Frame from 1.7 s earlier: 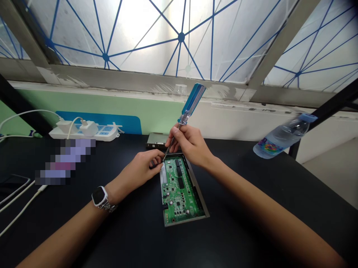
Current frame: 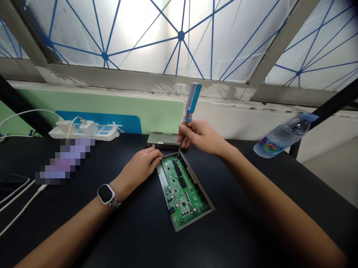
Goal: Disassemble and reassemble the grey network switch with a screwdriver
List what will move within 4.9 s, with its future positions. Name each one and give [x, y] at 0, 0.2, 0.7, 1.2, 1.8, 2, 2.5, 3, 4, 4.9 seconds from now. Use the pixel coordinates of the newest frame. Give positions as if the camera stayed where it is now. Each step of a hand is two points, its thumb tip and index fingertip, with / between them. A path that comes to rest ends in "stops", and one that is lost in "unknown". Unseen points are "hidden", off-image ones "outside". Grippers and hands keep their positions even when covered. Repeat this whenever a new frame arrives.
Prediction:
grey switch chassis with green circuit board: [182, 190] [181, 189] [177, 185] stops
left hand: [161, 157]/[162, 160] [161, 156]/[162, 159] [158, 153]/[160, 156] [158, 152]/[160, 155] stops
right hand: [178, 127]/[180, 140] [178, 126]/[179, 139] [177, 127]/[178, 137] [176, 126]/[178, 137] [172, 130]/[177, 139] [171, 130]/[175, 136] [172, 136]/[174, 138] [172, 132]/[169, 131] [172, 132]/[171, 128] [172, 134]/[173, 130]

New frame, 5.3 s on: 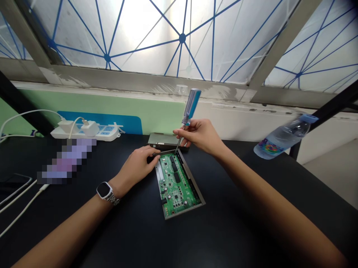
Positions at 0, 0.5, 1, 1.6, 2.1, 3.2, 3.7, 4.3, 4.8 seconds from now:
left hand: [158, 157]/[162, 153] [159, 157]/[162, 153] [158, 156]/[161, 153] [156, 155]/[161, 153] [155, 154]/[160, 153] [152, 156]/[149, 157] [151, 165]/[151, 167] [142, 164]/[142, 167] [134, 163]/[135, 160]
right hand: [174, 132]/[178, 135] [173, 130]/[177, 136] [181, 122]/[173, 121] [182, 120]/[177, 118] [185, 123]/[176, 120] [185, 118]/[179, 118] [180, 121]/[182, 121] stops

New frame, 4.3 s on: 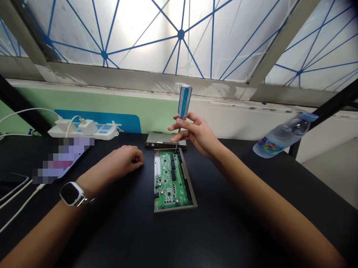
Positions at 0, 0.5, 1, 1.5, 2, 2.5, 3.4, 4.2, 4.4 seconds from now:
blue-handled screwdriver: [181, 118] [181, 119] [181, 118] [183, 118] [183, 119] [183, 119] [196, 108] [199, 110] [196, 113]
grey switch chassis with green circuit board: [173, 179] [173, 179] [173, 179] [173, 179] [172, 179] [173, 179] [179, 179] [179, 181] [174, 186]
left hand: [140, 163]/[140, 166] [132, 162]/[133, 159] [136, 158]/[136, 165] [183, 205]/[174, 186] [182, 212]/[174, 205] [182, 212]/[174, 207] [189, 193]/[198, 189] [168, 169]/[165, 165] [165, 166]/[160, 165]
right hand: [177, 120]/[178, 120] [177, 119]/[177, 120] [177, 119]/[177, 120] [177, 120]/[181, 120] [182, 119]/[182, 119] [184, 121]/[185, 121] [191, 108]/[191, 107] stops

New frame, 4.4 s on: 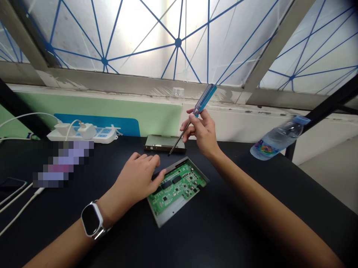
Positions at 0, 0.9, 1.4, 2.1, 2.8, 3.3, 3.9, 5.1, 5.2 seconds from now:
blue-handled screwdriver: [193, 118] [190, 120] [184, 127] [165, 142] [175, 135] [181, 132] [181, 131] [183, 121] [183, 116]
grey switch chassis with green circuit board: [173, 190] [165, 189] stops
small metal screw: [135, 168] [135, 168] [135, 168] [135, 167] [144, 163] [149, 158] [148, 157] [154, 156] [157, 157]
left hand: [164, 170]/[159, 169] [175, 182]/[164, 189] [163, 168]/[158, 181] [132, 169]/[135, 167] [144, 164]/[142, 166] [147, 160]/[146, 160] [146, 160]/[146, 161] [152, 160]/[152, 162] [156, 160]/[156, 160]
right hand: [189, 113]/[190, 113] [188, 116]/[188, 116] [176, 122]/[184, 123] [159, 138]/[162, 144] [170, 129]/[176, 133] [177, 127]/[183, 129] [178, 127]/[183, 129] [170, 125]/[174, 129] [170, 126]/[170, 132]

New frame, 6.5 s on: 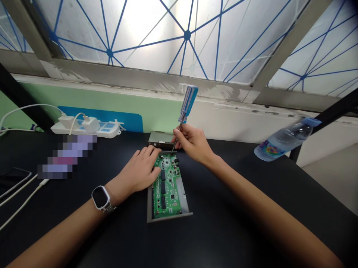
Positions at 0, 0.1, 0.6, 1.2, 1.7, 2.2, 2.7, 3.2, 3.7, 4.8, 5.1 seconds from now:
right hand: [174, 130]/[175, 138] [173, 131]/[175, 138] [171, 133]/[174, 137] [170, 137]/[170, 134] [171, 133]/[171, 130] [169, 134]/[176, 138] [173, 133]/[172, 136] [171, 134]/[170, 132] [171, 134]/[170, 131] [172, 134]/[173, 137] [171, 134]/[172, 131]

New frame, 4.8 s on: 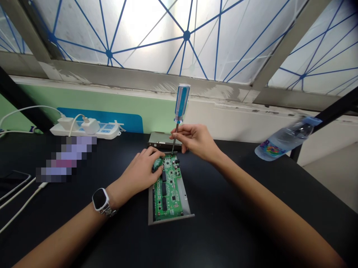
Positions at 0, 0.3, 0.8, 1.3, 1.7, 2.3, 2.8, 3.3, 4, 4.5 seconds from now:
right hand: [172, 134]/[173, 137] [172, 134]/[172, 132] [171, 135]/[171, 131] [172, 136]/[169, 130] [170, 135]/[176, 138] [179, 120]/[172, 117] [185, 116]/[176, 119] [180, 120]/[180, 120] [174, 123]/[174, 123] [173, 128]/[178, 128]

